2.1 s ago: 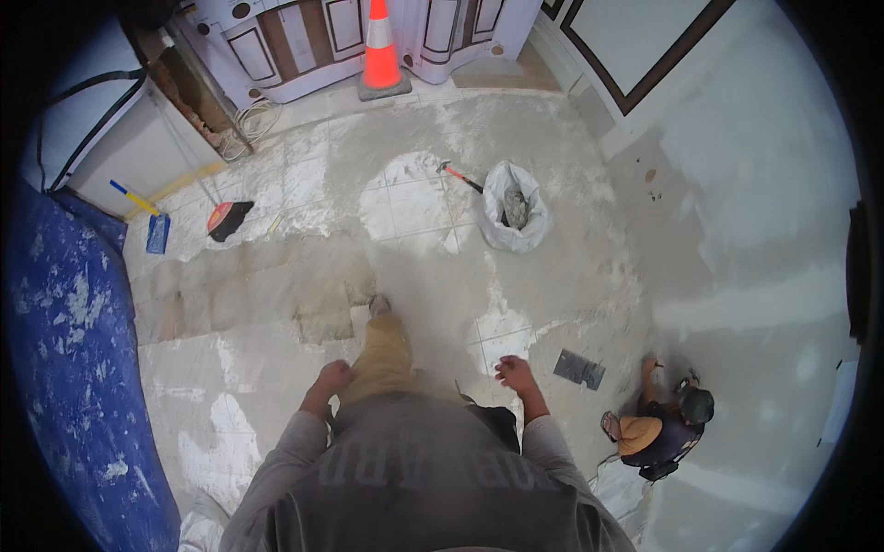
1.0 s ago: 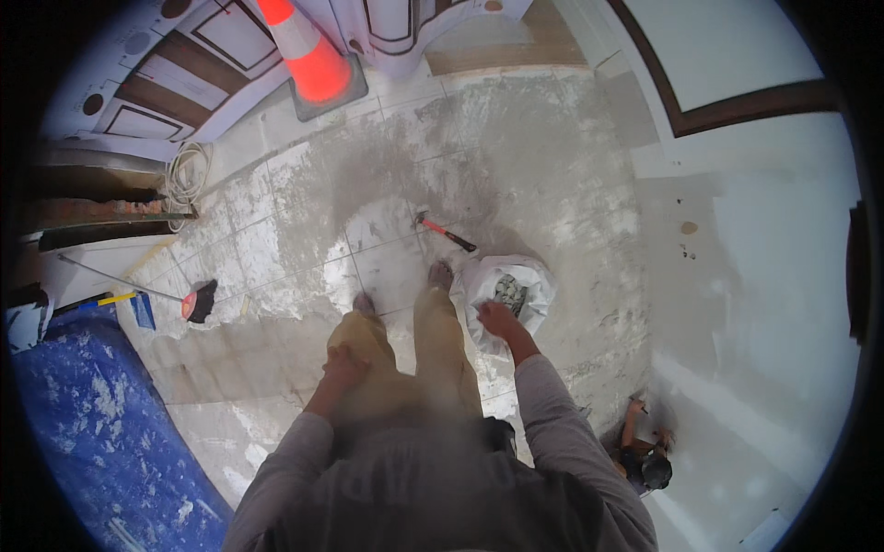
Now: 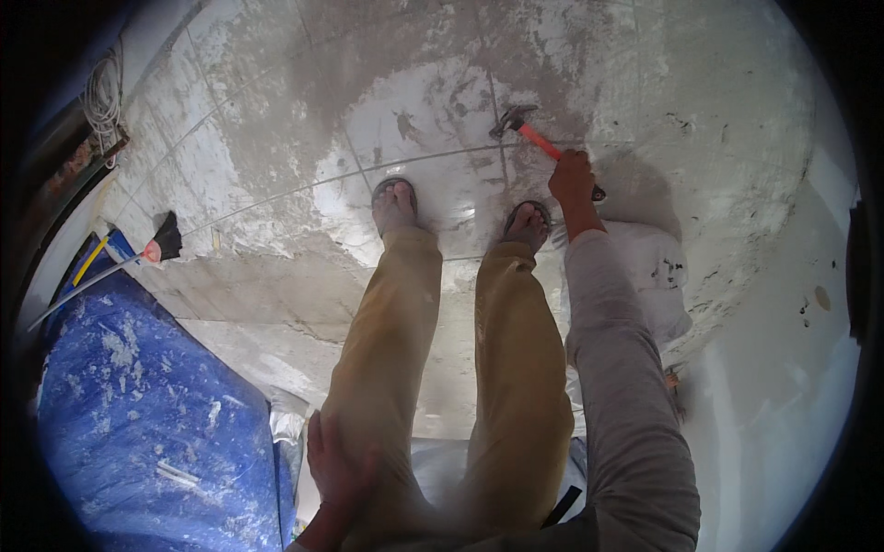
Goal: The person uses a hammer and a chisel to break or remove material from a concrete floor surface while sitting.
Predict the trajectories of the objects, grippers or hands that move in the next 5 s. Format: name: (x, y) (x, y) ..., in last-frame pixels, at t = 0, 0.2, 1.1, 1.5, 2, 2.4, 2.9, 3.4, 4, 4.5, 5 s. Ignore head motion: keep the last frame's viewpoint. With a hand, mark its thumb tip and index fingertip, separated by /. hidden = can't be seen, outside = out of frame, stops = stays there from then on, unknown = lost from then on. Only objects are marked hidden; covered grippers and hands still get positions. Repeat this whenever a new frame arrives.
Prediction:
claw hammer with orange and black handle: (550, 149) (536, 158) (487, 493) (338, 464) (309, 439) (290, 420) (336, 451) (400, 473) (405, 471) (397, 491) (413, 495)
left hand: (373, 450)/(326, 412) (371, 452)/(321, 416) (436, 529)/(474, 499) unknown
right hand: (563, 169)/(570, 160) (544, 181)/(551, 172) (463, 478)/(461, 471) (321, 461)/(321, 455) (289, 440)/(288, 434) (287, 431)/(280, 422) (335, 468)/(329, 464) (397, 483)/(391, 475) (407, 477)/(403, 470) (404, 504)/(403, 498) (421, 508)/(423, 504)

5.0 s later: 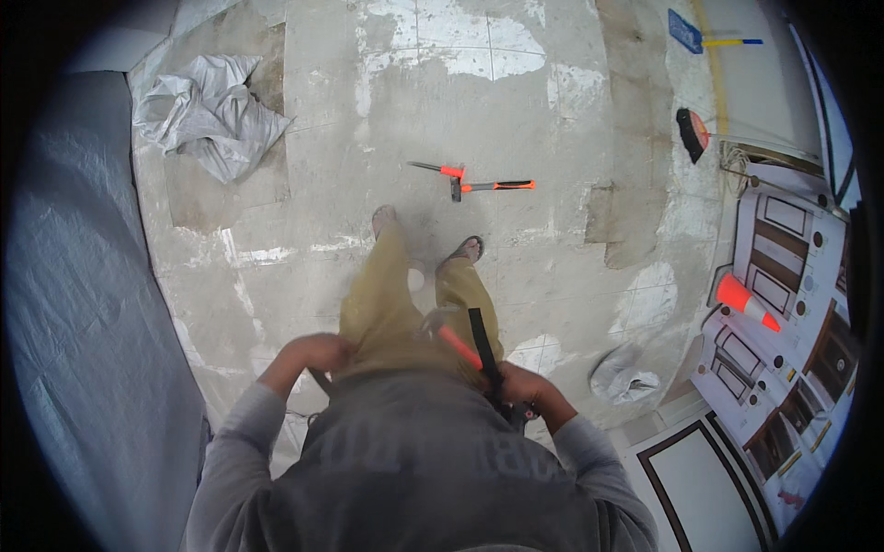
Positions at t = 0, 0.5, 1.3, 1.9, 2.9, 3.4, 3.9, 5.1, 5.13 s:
claw hammer with orange and black handle: (475, 362) (462, 287) (519, 182) (511, 169) (508, 184) (512, 191) (517, 197) (472, 181) (472, 182)
chisel with orange hand guard: (441, 168) (441, 168) (441, 168) (440, 167) (383, 126) (410, 146) (426, 129) (442, 128) (443, 128)
left hand: (353, 365)/(345, 363) (350, 359)/(333, 352) (439, 202)/(441, 193) (458, 179)/(460, 171) (393, 124)/(386, 117) (417, 139)/(412, 135) (438, 126)/(433, 122) (453, 133)/(451, 121) (453, 133)/(451, 121)
right hand: (495, 398)/(486, 392) (461, 320)/(465, 319) (510, 188)/(511, 189) (509, 174)/(505, 175) (494, 185)/(497, 185) unknown

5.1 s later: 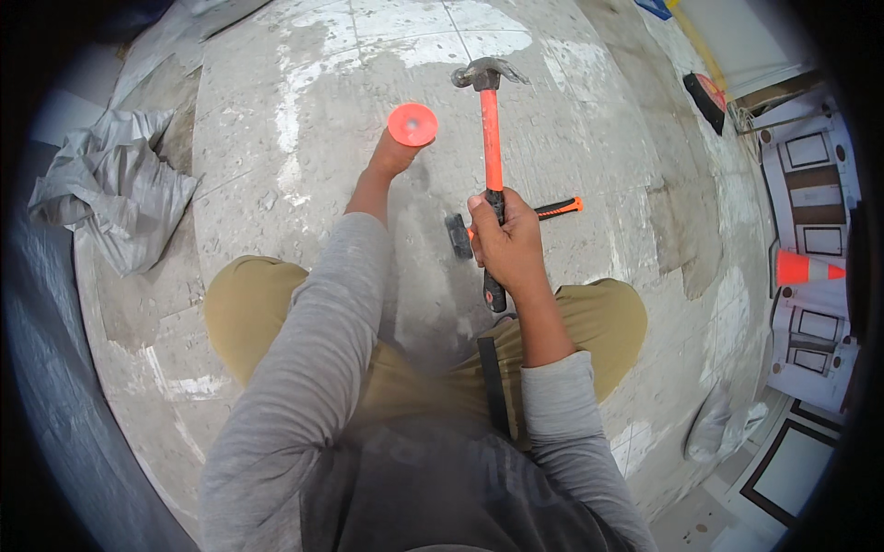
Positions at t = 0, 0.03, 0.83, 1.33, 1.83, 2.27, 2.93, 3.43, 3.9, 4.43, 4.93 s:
claw hammer with orange and black handle: (495, 182) (495, 181) (534, 123) (545, 121) (527, 148) (548, 150) (484, 174) (475, 181) (493, 178) (542, 165) (597, 163)
chisel with orange hand guard: (412, 132) (414, 132) (411, 134) (410, 135) (404, 132) (413, 131) (428, 135) (425, 134) (436, 138) (407, 128) (429, 142)
left hand: (432, 136)/(424, 118) (433, 136)/(425, 119) (430, 139)/(426, 125) (431, 142)/(424, 127) (425, 138)/(417, 123) (434, 134)/(425, 117) (446, 140)/(440, 123) (444, 141)/(439, 123) (452, 148)/(448, 133) (431, 132)/(421, 117) (447, 151)/(441, 133)
right hand: (473, 202)/(475, 215) (473, 200)/(476, 213) (484, 145)/(486, 156) (492, 144)/(493, 156) (499, 169)/(503, 181) (522, 165)/(519, 174) (474, 185)/(483, 189) (467, 185)/(476, 190) (474, 190)/(482, 191) (517, 179)/(516, 192) (553, 173)/(545, 184)

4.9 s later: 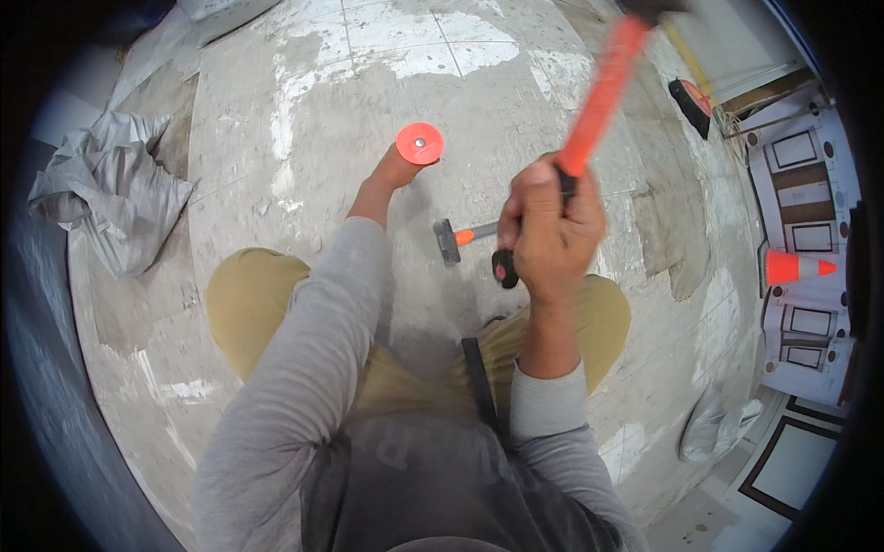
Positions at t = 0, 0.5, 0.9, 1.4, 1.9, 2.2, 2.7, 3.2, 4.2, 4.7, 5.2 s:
claw hammer with orange and black handle: (573, 157) (513, 153) (475, 192) (604, 169) (719, 147) (696, 136) (481, 191) (471, 199) (474, 202) (469, 200) (534, 173)
chisel with orange hand guard: (418, 149) (419, 151) (427, 152) (410, 144) (414, 144) (422, 141) (417, 137) (426, 137) (436, 149) (430, 153) (408, 130)
left hand: (436, 158)/(430, 141) (434, 158)/(429, 144) (445, 157)/(442, 141) (427, 151)/(422, 134) (431, 148)/(425, 135) (440, 149)/(433, 131) (436, 144)/(431, 124) (447, 150)/(446, 130) (456, 157)/(457, 139) (444, 149)/(441, 134) (431, 135)/(421, 120)
right hand: (532, 167)/(526, 178) (487, 174)/(489, 181) (463, 203)/(472, 211) (560, 167)/(561, 179) (659, 121)/(644, 132) (656, 121)/(628, 132) (473, 194)/(480, 205) (464, 210)/(474, 218) (472, 198)/(479, 203) (464, 206)/(473, 213) (511, 182)/(511, 199)

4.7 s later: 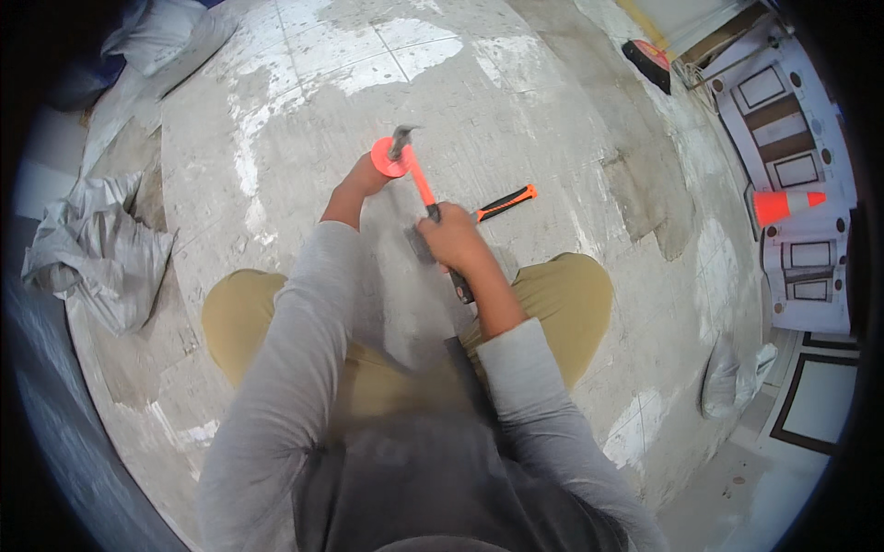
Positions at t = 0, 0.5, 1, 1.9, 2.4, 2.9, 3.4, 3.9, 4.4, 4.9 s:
claw hammer with orange and black handle: (430, 203) (483, 164) (499, 155) (524, 171) (568, 172) (619, 190) (601, 184) (562, 178) (508, 181) (567, 164)
chisel with orange hand guard: (391, 163) (365, 145) (385, 161) (382, 158) (414, 180) (428, 228) (521, 226) (421, 153) (418, 166) (420, 170)
small sledgehammer with orange, grey and black handle: (478, 215) (478, 215) (478, 215) (478, 215) (478, 215) (475, 220) (532, 224) (525, 231) stops
left hand: (403, 157)/(399, 143) (387, 146)/(376, 133) (406, 165)/(396, 147) (404, 164)/(393, 148) (428, 195)/(418, 191) (447, 239)/(439, 237) (525, 251)/(526, 237) (440, 165)/(434, 144) (435, 179)/(427, 161) (435, 183)/(429, 164)
right hand: (425, 210)/(436, 214) (461, 178)/(465, 194) (471, 164)/(474, 181) (486, 179)/(490, 188) (539, 180)/(539, 194) (593, 191)/(586, 204) (576, 188)/(570, 200) (537, 183)/(536, 197) (485, 192)/(487, 205) (526, 174)/(520, 188)

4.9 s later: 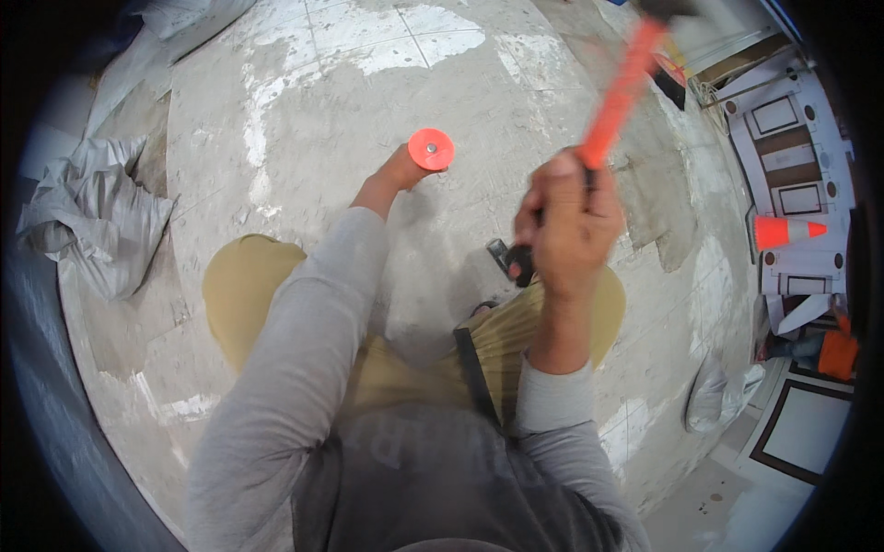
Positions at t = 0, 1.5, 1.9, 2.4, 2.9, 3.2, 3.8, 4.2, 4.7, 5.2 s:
claw hammer with orange and black handle: (593, 155) (499, 192) (519, 199) (532, 168) (694, 137) (467, 180) (473, 166) (466, 194) stops
chisel with orange hand guard: (430, 155) (425, 155) (410, 133) (412, 145) (416, 146) stops
left hand: (444, 169)/(439, 149) (438, 168)/(434, 148) (432, 144)/(423, 126) (429, 152)/(421, 138) (433, 158)/(423, 142) (438, 153)/(431, 134) (438, 156)/(431, 135) (442, 157)/(437, 133) (443, 156)/(438, 135) (438, 149)/(436, 128)
right hand: (551, 160)/(542, 174) (482, 206)/(482, 222) (500, 207)/(498, 223) (503, 177)/(503, 192) (610, 123)/(588, 139) (459, 196)/(467, 210) (455, 182)/(465, 201) (455, 200)/(462, 212) (455, 206)/(461, 220) (451, 200)/(459, 213)

